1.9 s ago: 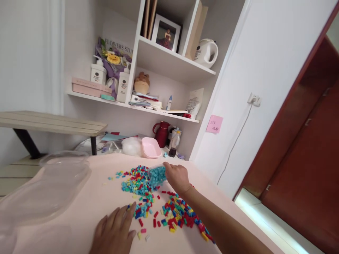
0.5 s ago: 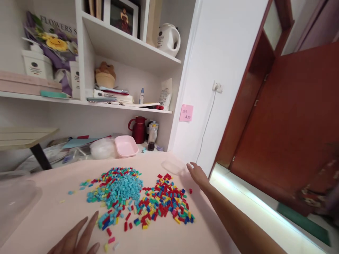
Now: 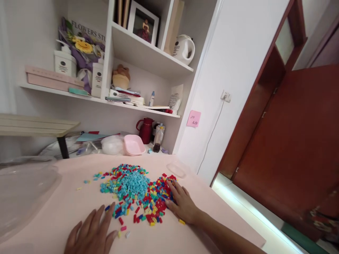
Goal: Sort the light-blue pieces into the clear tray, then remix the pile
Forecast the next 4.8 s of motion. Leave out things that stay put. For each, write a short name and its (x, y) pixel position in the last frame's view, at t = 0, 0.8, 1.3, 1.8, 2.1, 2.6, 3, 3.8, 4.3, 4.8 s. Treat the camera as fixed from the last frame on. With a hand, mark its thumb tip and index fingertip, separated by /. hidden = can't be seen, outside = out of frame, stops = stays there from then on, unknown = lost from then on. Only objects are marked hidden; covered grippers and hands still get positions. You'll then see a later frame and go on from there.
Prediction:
pile of small multicolored plastic pieces: (139, 191) (128, 200) (124, 200) (123, 203) (129, 209) (130, 201) (131, 197) (126, 202) (121, 193) (123, 192)
right hand: (166, 202)/(168, 183) (163, 178)/(159, 169) (151, 169)/(148, 164) (130, 162)/(131, 165) (127, 168)/(130, 176) (169, 220)/(161, 184) (153, 223)/(152, 185) (130, 178)/(125, 170) (165, 202)/(159, 182) (152, 200)/(153, 182)

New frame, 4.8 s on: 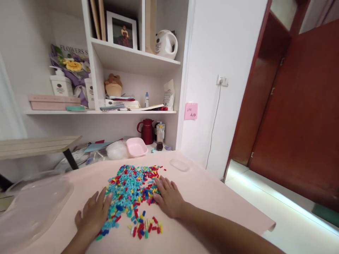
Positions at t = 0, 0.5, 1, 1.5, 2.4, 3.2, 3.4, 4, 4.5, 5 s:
pile of small multicolored plastic pieces: (132, 193) (135, 192) (134, 194) (134, 200) (135, 201) (119, 202) (117, 201) (119, 194) (120, 189) (123, 187)
right hand: (154, 197)/(155, 180) (150, 169)/(149, 168) (129, 163)/(128, 164) (114, 185)/(120, 188) (148, 199)/(145, 184) (143, 245)/(127, 232) (128, 214)/(117, 205) outside (139, 188)/(134, 181) (149, 199)/(149, 177)

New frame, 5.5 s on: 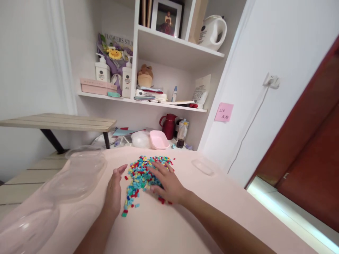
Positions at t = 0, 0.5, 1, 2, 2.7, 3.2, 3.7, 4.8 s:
pile of small multicolored plastic pieces: (144, 176) (152, 170) (155, 178) (156, 177) (151, 176) (151, 176) (151, 178) (147, 179)
left hand: (116, 169)/(127, 166) (119, 168)/(126, 166) (138, 182)/(138, 168) (144, 185)/(146, 171) (142, 184)/(145, 171) (141, 181)/(144, 170) (138, 178)/(140, 167) (127, 171)/(129, 166)
right hand: (150, 191)/(147, 171) (138, 190)/(136, 183) (154, 169)/(154, 161) (182, 207)/(177, 171) (168, 164)/(164, 158) (162, 159)/(159, 156) (177, 166)/(174, 162) (189, 160)/(186, 155)

